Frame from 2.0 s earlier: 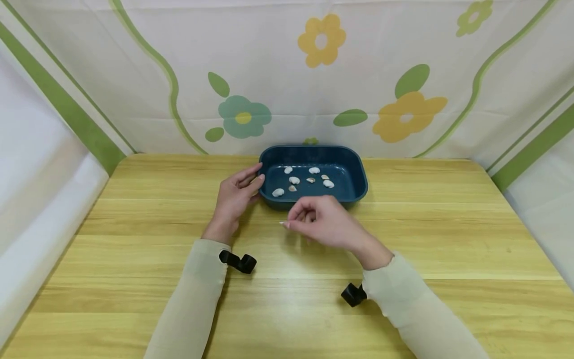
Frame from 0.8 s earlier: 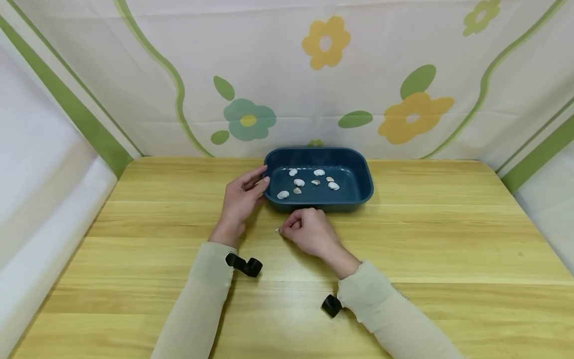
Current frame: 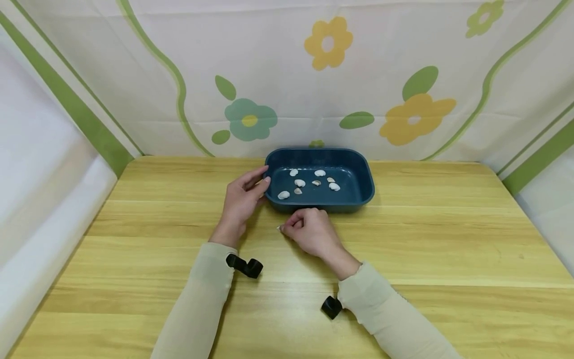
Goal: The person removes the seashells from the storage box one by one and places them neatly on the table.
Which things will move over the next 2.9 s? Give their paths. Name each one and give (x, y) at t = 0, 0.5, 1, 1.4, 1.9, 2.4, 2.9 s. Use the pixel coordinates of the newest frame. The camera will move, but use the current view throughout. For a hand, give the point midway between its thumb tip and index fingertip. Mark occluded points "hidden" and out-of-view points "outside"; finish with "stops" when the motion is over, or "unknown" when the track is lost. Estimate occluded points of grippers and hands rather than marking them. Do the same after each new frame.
right hand: (283, 231) (283, 232) (283, 232) (281, 233) (280, 233) (285, 226) (308, 206)

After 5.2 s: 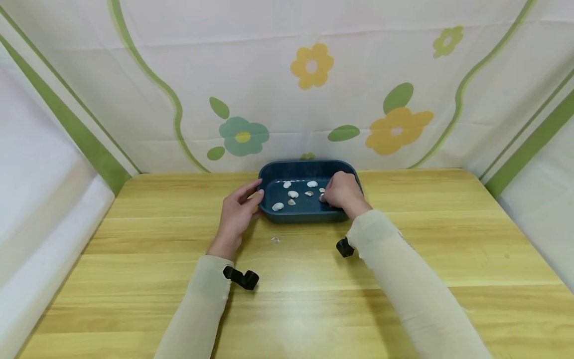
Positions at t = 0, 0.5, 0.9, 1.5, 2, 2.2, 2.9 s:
white ribbed clam shell: (323, 197) (322, 197) (321, 196) (320, 192) (321, 188) (321, 185) (320, 179)
right hand: (324, 201) (323, 198) (322, 196) (321, 193) (322, 188) (321, 185) (320, 178)

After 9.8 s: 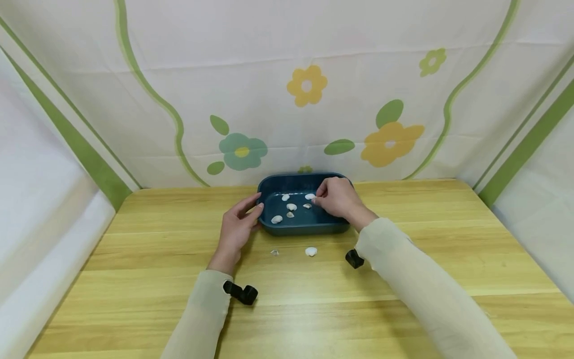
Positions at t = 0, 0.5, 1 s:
small cream conch shell: (314, 200) (320, 210) (336, 248)
right hand: (316, 201) (322, 213) (336, 248)

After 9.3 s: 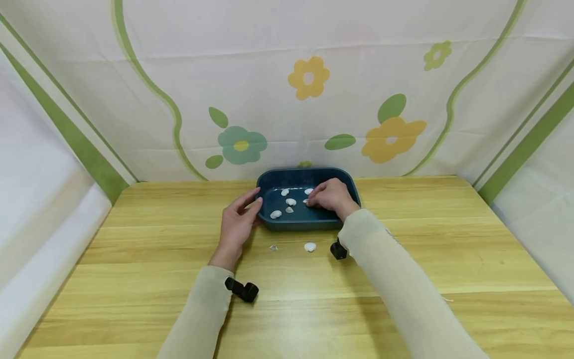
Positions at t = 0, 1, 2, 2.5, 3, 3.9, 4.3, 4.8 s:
small tan and white conch shell: (306, 201) (304, 198) (300, 191) (301, 180) (279, 232) (272, 270) stops
right hand: (308, 202) (307, 199) (303, 190) (304, 179) (283, 234) (274, 272) stops

